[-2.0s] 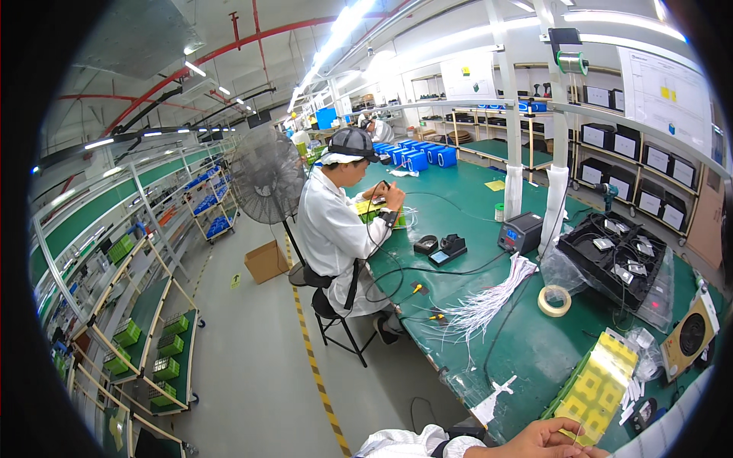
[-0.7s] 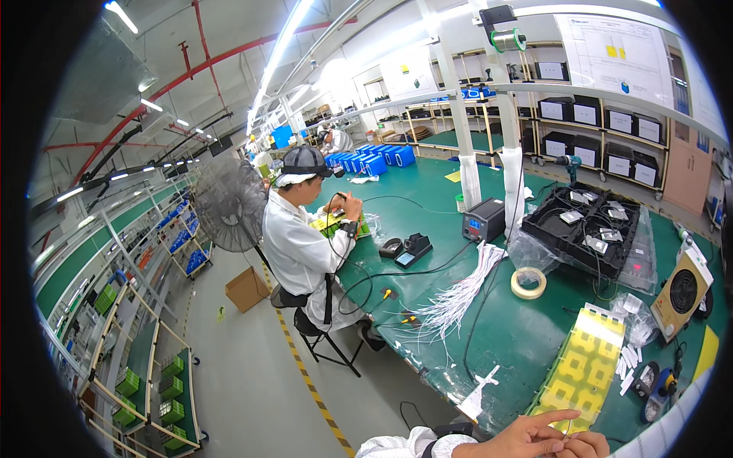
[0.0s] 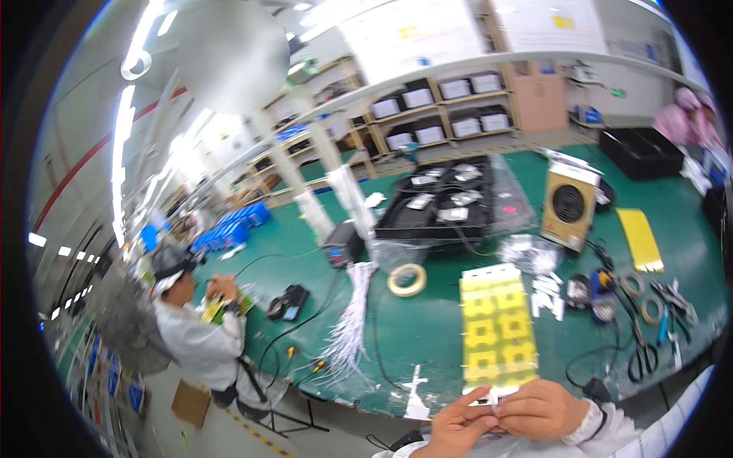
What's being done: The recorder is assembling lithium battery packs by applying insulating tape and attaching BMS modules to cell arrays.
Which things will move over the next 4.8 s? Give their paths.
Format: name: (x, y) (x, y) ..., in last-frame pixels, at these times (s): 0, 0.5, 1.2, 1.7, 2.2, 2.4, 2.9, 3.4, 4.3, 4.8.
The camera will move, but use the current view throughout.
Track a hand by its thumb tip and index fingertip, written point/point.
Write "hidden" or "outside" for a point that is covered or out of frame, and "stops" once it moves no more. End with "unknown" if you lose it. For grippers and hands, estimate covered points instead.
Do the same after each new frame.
white-backed dark adhesive strip: (495, 402) (476, 411) (493, 405) (528, 392) (501, 353) (502, 353) (499, 351) stops
left hand: (485, 420)/(474, 385) (442, 413)/(441, 388) (498, 420)/(490, 407) (507, 428)/(499, 409) (516, 428)/(486, 411) (519, 427)/(487, 411) (515, 426)/(483, 415) (515, 425)/(484, 414) (522, 422)/(487, 409) (525, 421)/(490, 407)
right hand: (506, 423)/(500, 419) (576, 275)/(578, 277) (544, 340)/(546, 326) (547, 398)/(546, 390) (509, 339)/(510, 343) (509, 341)/(509, 344) stops

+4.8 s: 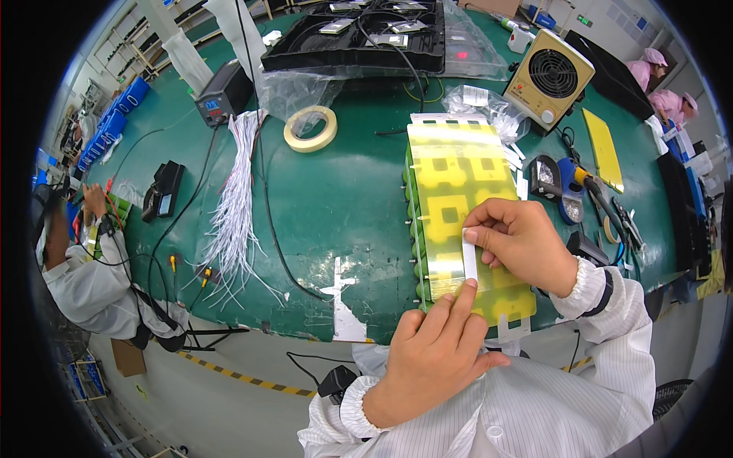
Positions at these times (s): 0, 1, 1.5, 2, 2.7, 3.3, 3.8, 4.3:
white-backed dark adhesive strip: hidden (535, 193) (512, 188) (559, 241) hidden hidden (521, 339) (516, 333)
left hand: (511, 357)/(460, 337) (494, 329)/(476, 254) (485, 343)/(469, 270) (490, 334)/(496, 296) (508, 338)/(533, 314) (510, 337)/(534, 314) (503, 337)/(529, 313) (499, 333)/(531, 302)
right hand: (471, 235)/(470, 233) (551, 166)/(554, 164) (508, 201)/(514, 201) (557, 265)/(557, 257) (535, 351)/(529, 337) (532, 351)/(524, 339) (533, 352)/(523, 344) (526, 347)/(518, 336)

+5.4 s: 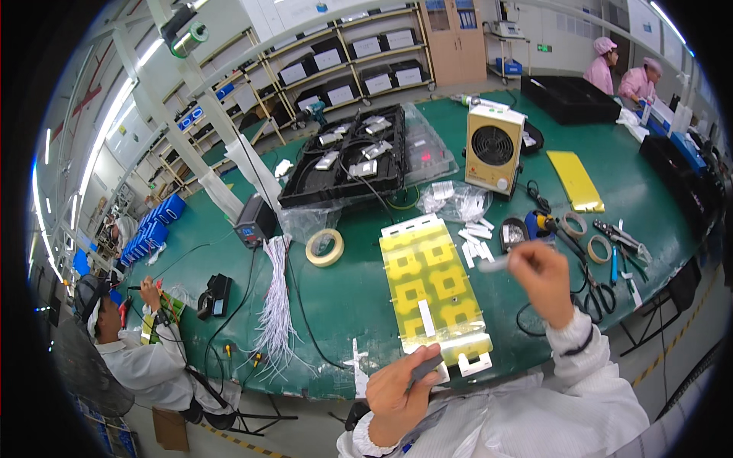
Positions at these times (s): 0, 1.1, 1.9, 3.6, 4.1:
white-backed dark adhesive strip: (426, 368) hidden (478, 300) (458, 314) (458, 312)
left hand: (435, 368)/(424, 346) (491, 379)/(488, 360) (499, 391)/(464, 377) (509, 380)/(466, 379) (509, 377)/(466, 377)
right hand: (512, 261)/(511, 258) (488, 374)/(487, 348) (483, 280)/(480, 277) (454, 299)/(454, 295) (454, 297)/(454, 293)

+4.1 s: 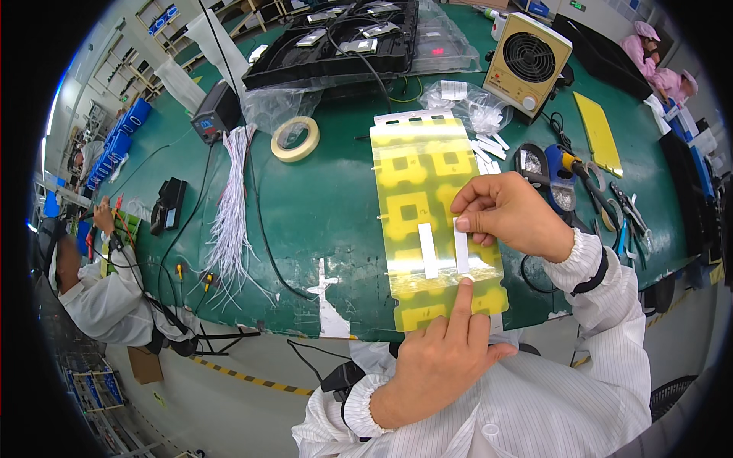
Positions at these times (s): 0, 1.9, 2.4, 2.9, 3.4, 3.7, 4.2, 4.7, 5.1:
white peel-off backing paper: hidden hidden hidden hidden hidden hidden (459, 233) (469, 198) (496, 121)
left hand: (512, 344)/(462, 336) (511, 338)/(469, 325) (509, 330)/(466, 316) (489, 383)/(454, 349) unknown
right hand: (460, 224)/(459, 219) (462, 245)/(460, 217) (456, 244)/(456, 202) (487, 225)/(482, 213) (477, 282)/(469, 270) (478, 283)/(462, 269) (471, 270)/(457, 258) (498, 183)/(488, 166) (506, 119)/(509, 109)

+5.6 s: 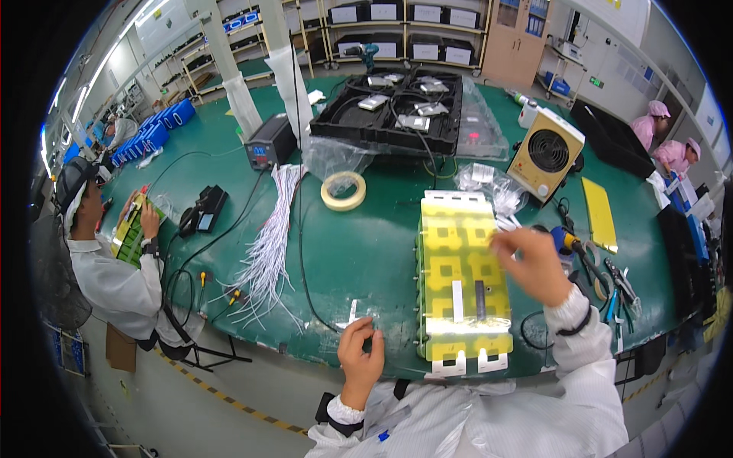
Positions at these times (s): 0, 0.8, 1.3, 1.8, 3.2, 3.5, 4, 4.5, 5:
silver BMS module with black cables: (431, 109) (431, 109) (431, 109) (431, 109) (431, 109) (431, 109) (431, 109) (426, 73) (328, 312)
white peel-off backing paper: hidden (463, 296) (457, 292) (522, 205) hidden hidden hidden hidden hidden
left hand: (377, 333)/(372, 333) (380, 332)/(377, 334) (375, 332)/(371, 334) (370, 329)/(367, 332) (362, 322)/(358, 319) (359, 325)/(354, 320) (383, 328)/(381, 329) (382, 323)/(379, 322) (263, 335)/(328, 293)
right hand: (498, 251)/(495, 236) (476, 322)/(467, 309) (475, 288)/(464, 279) (531, 207)/(531, 203) (481, 221)/(477, 211) (460, 210)/(451, 196) (430, 149)/(436, 156) (427, 37)/(420, 49) (383, 418)/(379, 406)

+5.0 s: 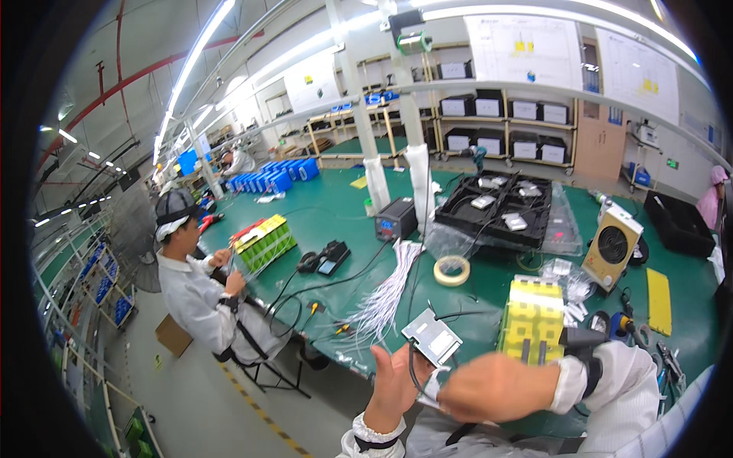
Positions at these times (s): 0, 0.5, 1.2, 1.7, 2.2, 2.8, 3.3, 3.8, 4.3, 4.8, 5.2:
silver BMS module with black cables: (432, 338) (422, 382) (480, 397) (481, 410) (492, 430) (516, 422) (524, 406) (534, 350) (529, 357) stops
left hand: (383, 341)/(435, 326) (403, 377)/(401, 351) (467, 382)/(474, 361) (478, 390)/(484, 372) (491, 412)/(497, 396) (503, 413)/(509, 390) (500, 417)/(499, 405) (520, 355)/(516, 345) stops
right hand: (454, 410)/(455, 397) (445, 454)/(441, 448) (506, 437)/(518, 398) (521, 421)/(529, 408) (570, 420)/(583, 385) (534, 427)/(537, 421) (545, 404)/(549, 405) (554, 343)/(554, 358) (547, 346)/(550, 364) stops

